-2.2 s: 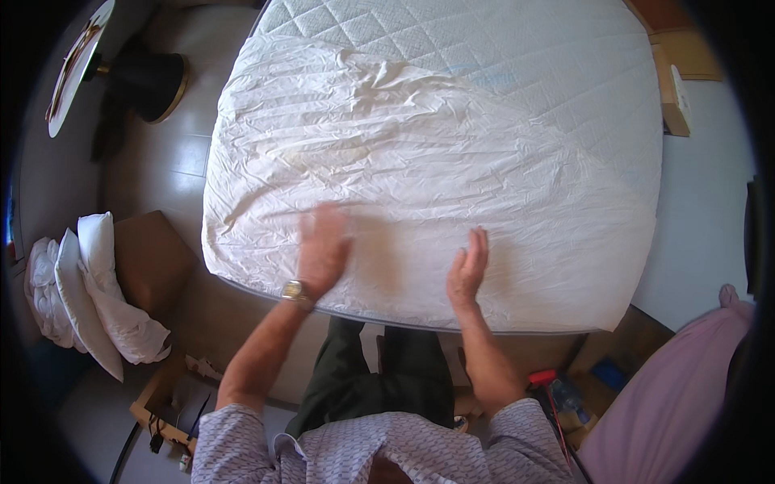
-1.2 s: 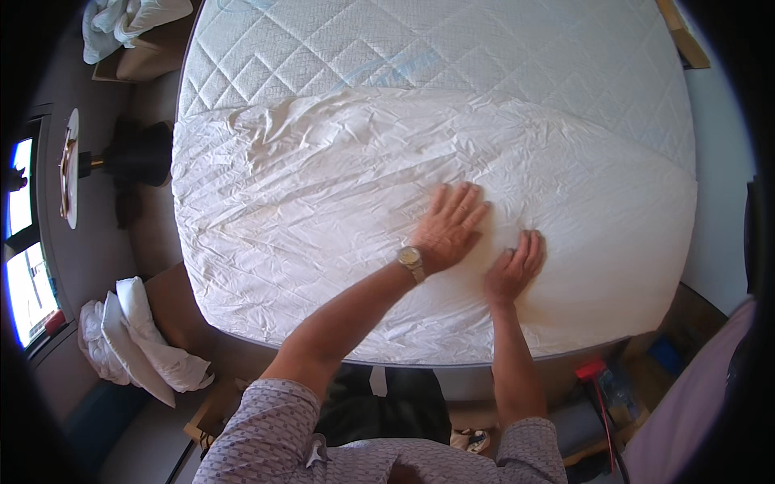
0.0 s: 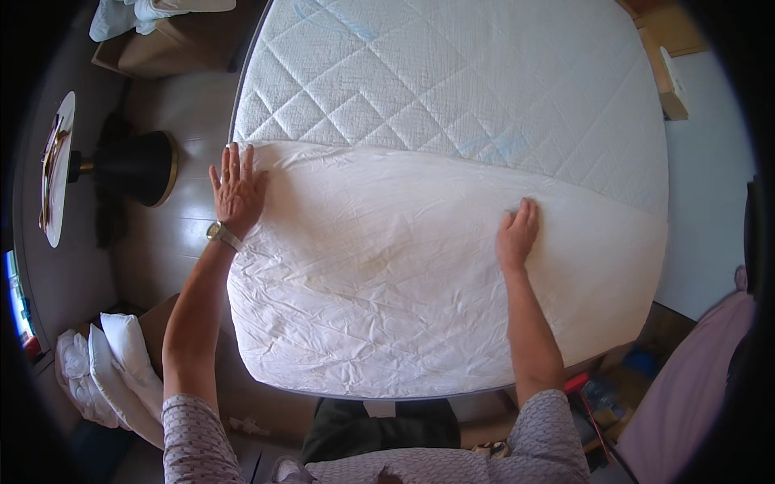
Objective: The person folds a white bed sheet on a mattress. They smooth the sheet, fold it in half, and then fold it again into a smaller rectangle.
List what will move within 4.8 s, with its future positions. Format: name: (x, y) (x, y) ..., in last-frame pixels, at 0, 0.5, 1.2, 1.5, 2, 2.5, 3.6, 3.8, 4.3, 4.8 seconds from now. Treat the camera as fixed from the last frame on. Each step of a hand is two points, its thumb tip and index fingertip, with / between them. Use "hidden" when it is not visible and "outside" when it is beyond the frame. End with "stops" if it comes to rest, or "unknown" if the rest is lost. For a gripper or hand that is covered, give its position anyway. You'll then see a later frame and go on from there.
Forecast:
white bed sheet: (430, 266) (382, 256) (351, 256) (362, 278) (385, 284) (388, 270) (367, 257) (360, 248) (326, 238) (341, 255)
left hand: (268, 175)/(256, 147) (283, 169)/(276, 144) (270, 278)/(256, 255) (217, 301)/(197, 291) (272, 368)/(250, 355) (337, 319)/(337, 290) (242, 166)/(246, 165) (226, 163)/(225, 166) (210, 168)/(204, 175) (194, 183)/(189, 181)
right hand: (501, 213)/(518, 197) (424, 181)/(434, 155) (432, 173)/(442, 148) (419, 173)/(428, 150) (298, 396)/(286, 383) (399, 272)/(416, 253) (289, 324)/(308, 310) (292, 327)/(311, 311) (299, 333)/(318, 319) (298, 336)/(324, 323)

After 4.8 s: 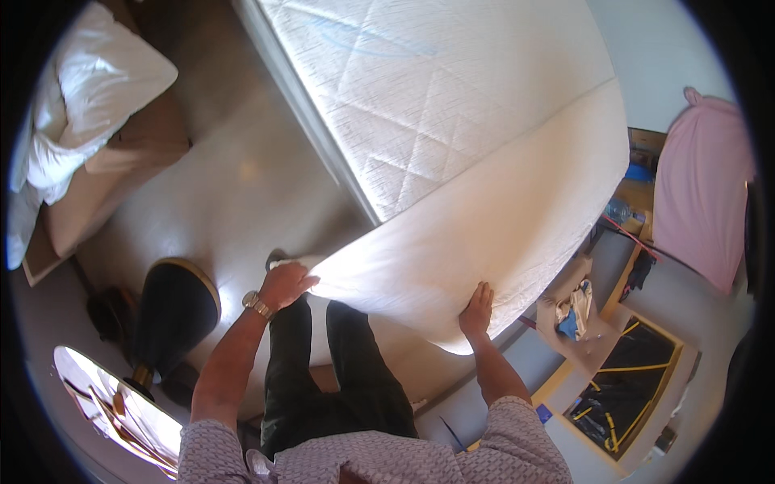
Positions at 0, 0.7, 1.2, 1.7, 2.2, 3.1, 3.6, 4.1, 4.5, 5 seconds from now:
white bed sheet: (490, 236) (526, 213) (522, 202) (533, 198) (517, 212) (529, 235) (540, 254) (538, 278) (521, 271) (520, 269)
left hand: (318, 280)/(301, 282) (359, 219)/(359, 215) (448, 152)/(436, 153) (467, 153)/(470, 147) (496, 169)/(519, 159) (485, 221)/(509, 213) (500, 250)/(519, 246) (509, 291)/(524, 288) (479, 318)/(496, 318) (406, 311)/(415, 322)
right hand: (469, 306)/(481, 284) (457, 301)/(471, 282) (452, 303)/(463, 283) (457, 292)/(472, 281) (452, 260)/(470, 260) (459, 319)/(470, 329) (465, 329)/(473, 336) (459, 343)/(453, 342) (401, 339)/(396, 339) (447, 331)/(449, 347)

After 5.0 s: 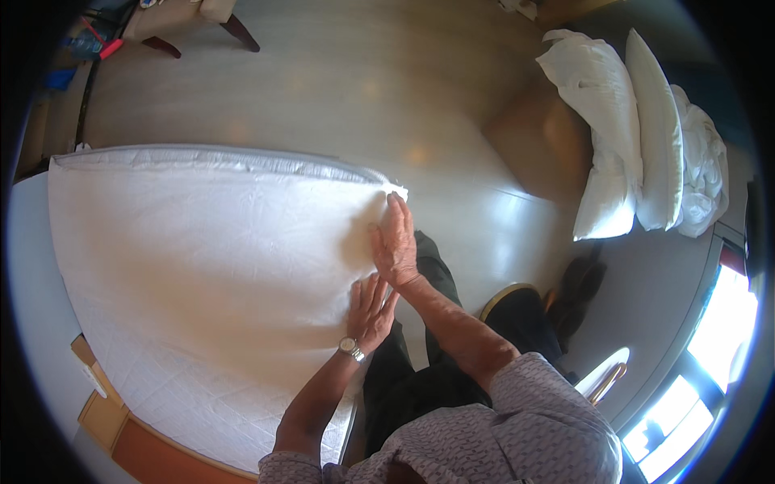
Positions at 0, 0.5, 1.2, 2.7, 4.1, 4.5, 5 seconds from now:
white bed sheet: (230, 248) (242, 266) (253, 273) (299, 257) (328, 245) (308, 267) (323, 246)
left hand: (391, 304)/(395, 287) (349, 400)/(344, 385) (320, 340)/(303, 323) (302, 350)/(284, 334) (318, 247)/(289, 236) unknown
right hand: (374, 228)/(392, 196) (341, 377)/(355, 359) (392, 256)/(403, 230) (374, 255)/(382, 231) (402, 238)/(402, 233) (380, 211)/(374, 202) (450, 258)/(454, 252)

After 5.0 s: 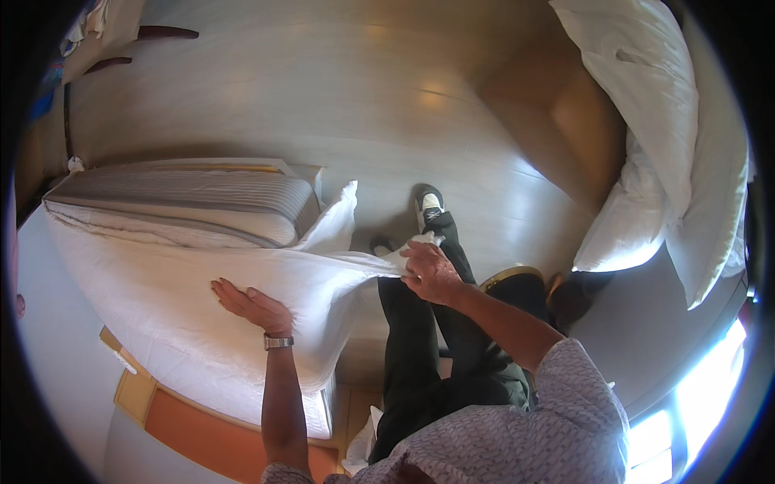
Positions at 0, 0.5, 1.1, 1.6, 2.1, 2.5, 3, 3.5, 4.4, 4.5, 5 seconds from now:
white bed sheet: (248, 290) (239, 296) (248, 300) (252, 290) (250, 284) (250, 288) (237, 288) (202, 349) (245, 410) (237, 424) (188, 407)
left hand: (250, 289)/(222, 279) (354, 304)/(339, 277) (374, 346)/(374, 338) (323, 311)/(319, 304) (316, 273)/(310, 263) (319, 268)/(312, 252) (321, 278)/(318, 273) (263, 353)/(251, 347) (341, 406)/(337, 397) (318, 417)/(314, 405) (234, 331)/(214, 329)
right hand: (407, 278)/(412, 272) (442, 287)/(449, 281) (447, 267)/(444, 263) (359, 219)/(360, 187) (349, 214)/(337, 182) (327, 221)/(308, 205) (385, 244)/(380, 232) (442, 339)/(455, 329) (421, 457)/(427, 449) (417, 467)/(420, 456) (422, 446)/(434, 438)

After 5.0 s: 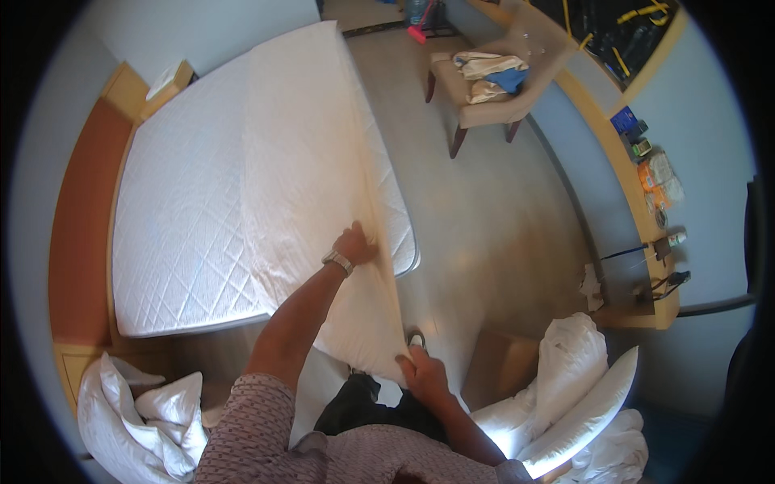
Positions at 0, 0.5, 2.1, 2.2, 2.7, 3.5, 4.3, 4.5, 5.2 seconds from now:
white bed sheet: (315, 206) (327, 186) (225, 290) (228, 300) (217, 299) (238, 279) (246, 262) (247, 254) (306, 244)
left hand: (375, 245)/(357, 229) (349, 195)/(347, 201) (330, 384)/(322, 378) (328, 383)/(321, 376) (343, 377)/(335, 370) (356, 355)/(337, 340) (341, 335)/(320, 338) (349, 326)/(323, 330) (326, 392)/(322, 390)
right hand: (398, 358)/(409, 358) (413, 358)/(421, 361) (265, 285)/(265, 259) (246, 272)/(249, 255) (175, 208)/(183, 215) (133, 179)/(145, 192) (152, 163)/(158, 184) (152, 152)/(159, 172) (442, 244)/(442, 242)

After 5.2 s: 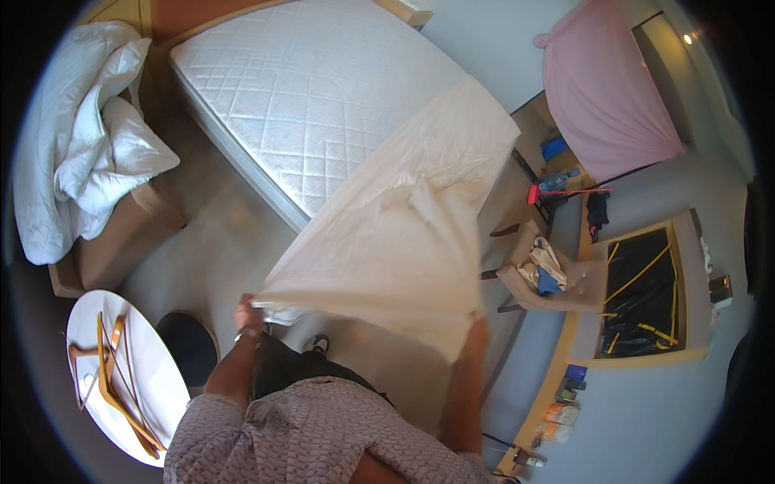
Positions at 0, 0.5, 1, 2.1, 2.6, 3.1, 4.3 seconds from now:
white bed sheet: (406, 224) (386, 254) (400, 235) (414, 237) (419, 234) (428, 227) (381, 234)
left hand: (259, 302)/(258, 297) (236, 276)/(241, 271) (259, 275)/(260, 270) (345, 329)/(339, 309) (302, 303)/(300, 299) (293, 304)/(287, 290) (195, 246)/(202, 240)
right hand: (472, 315)/(467, 314) (440, 349)/(439, 347) (496, 277)/(496, 260) (512, 246)/(496, 232) (525, 244)/(511, 228) (522, 255)/(502, 237) (375, 363)/(368, 366)

